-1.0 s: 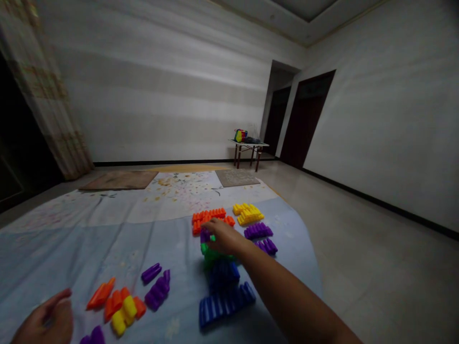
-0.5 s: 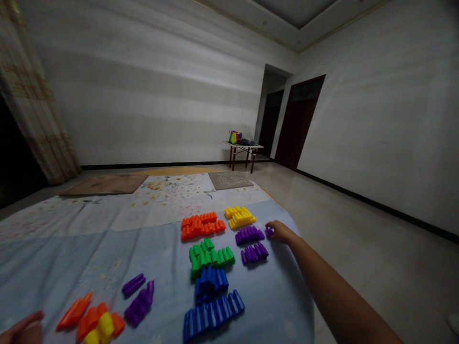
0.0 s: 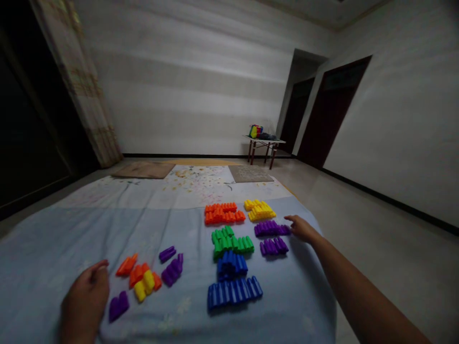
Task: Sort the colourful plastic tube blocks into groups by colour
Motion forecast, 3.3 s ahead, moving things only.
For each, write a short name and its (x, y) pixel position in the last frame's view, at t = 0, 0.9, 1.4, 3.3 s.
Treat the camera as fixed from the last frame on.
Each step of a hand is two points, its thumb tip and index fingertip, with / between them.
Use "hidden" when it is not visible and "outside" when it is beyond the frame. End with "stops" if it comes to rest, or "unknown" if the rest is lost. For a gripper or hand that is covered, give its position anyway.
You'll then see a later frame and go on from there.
wide purple tube block: (171, 273) (169, 283) (167, 280) (284, 230)
right hand: (291, 229)/(282, 219) (173, 281)/(162, 275) (163, 296)/(158, 280) (282, 222)/(273, 211)

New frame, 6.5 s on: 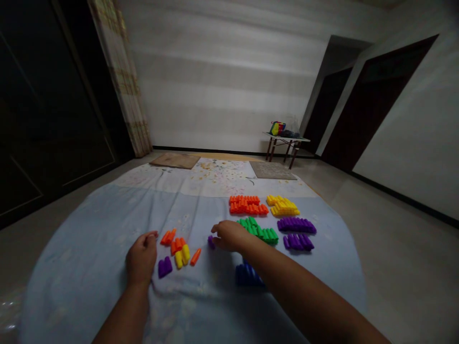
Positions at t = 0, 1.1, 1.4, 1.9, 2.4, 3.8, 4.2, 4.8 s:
purple single tube block: (212, 243) (212, 243) (212, 243) (212, 243) (212, 243) (211, 247) (254, 218) (298, 218)
purple double tube block: (165, 267) (165, 278) (195, 244) (288, 219) (290, 219) hidden hidden hidden
right hand: (215, 241)/(213, 233) (161, 292)/(167, 277) (197, 256)/(189, 235) (295, 221)/(287, 209) (293, 218)/(284, 207) (207, 259)/(206, 242) (258, 225)/(249, 211) (304, 222)/(292, 213)

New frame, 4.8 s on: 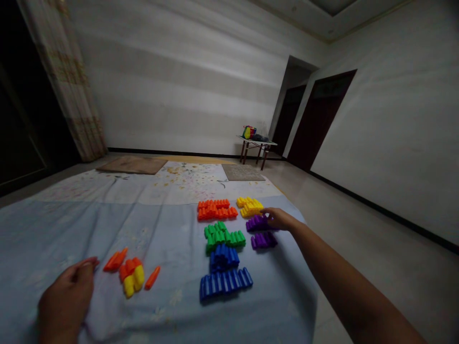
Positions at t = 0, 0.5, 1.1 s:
right hand: (269, 222)/(258, 214) (228, 222)/(219, 216) (136, 286)/(125, 275)

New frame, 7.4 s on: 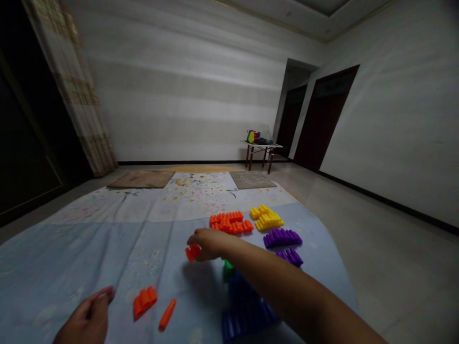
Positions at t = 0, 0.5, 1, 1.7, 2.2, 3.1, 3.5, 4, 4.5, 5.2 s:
orange double tube block: (193, 252) (240, 219) (237, 219) hidden hidden hidden hidden hidden hidden hidden
orange triple tube block: (145, 302) (145, 302) (145, 302) (145, 302) (143, 304) (215, 231) (248, 222) (246, 223) hidden hidden
right hand: (196, 263)/(187, 246) (242, 229)/(235, 216) (239, 232)/(233, 219) (222, 228)/(219, 216) (147, 313)/(141, 296) (218, 241)/(208, 225) (255, 226)/(246, 217) (251, 227)/(243, 217) (232, 228)/(227, 220) (160, 343)/(160, 316)

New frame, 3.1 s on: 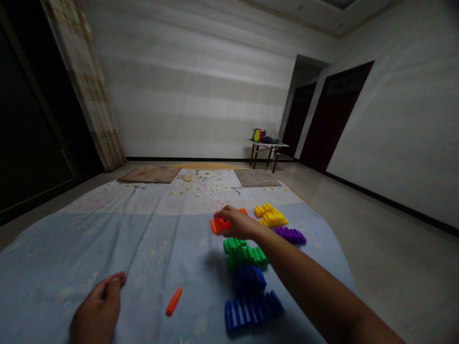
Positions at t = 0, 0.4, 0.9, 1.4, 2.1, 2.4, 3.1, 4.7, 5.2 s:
orange triple tube block: (220, 226) (252, 219) (250, 220) hidden hidden hidden hidden hidden hidden
orange single tube block: (174, 301) (174, 301) (174, 301) (174, 301) (172, 308) (174, 310) (241, 211) hidden hidden
left hand: (116, 279)/(123, 280) (116, 281)/(122, 280) (117, 279)/(122, 280) (118, 280)/(123, 277) (116, 280)/(122, 278) (115, 280)/(122, 278) (116, 279)/(122, 279) (119, 276)/(123, 278) (135, 273)/(139, 270)
right hand: (223, 235)/(213, 219) (259, 222)/(250, 214) (255, 224)/(247, 214) (237, 223)/(232, 215) (167, 327)/(167, 302) (172, 325)/(169, 310) (241, 217)/(234, 205) (264, 242)/(259, 245) (308, 302)/(301, 304)

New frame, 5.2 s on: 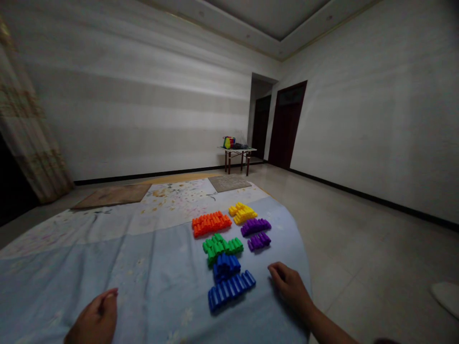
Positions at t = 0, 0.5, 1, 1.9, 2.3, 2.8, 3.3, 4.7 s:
right hand: (271, 269)/(269, 274) (270, 271)/(270, 277) (270, 271)/(269, 279) (271, 274)/(270, 282) (262, 262)/(257, 264) (245, 261)/(237, 260) (248, 257)/(241, 259) (260, 252)/(255, 259)

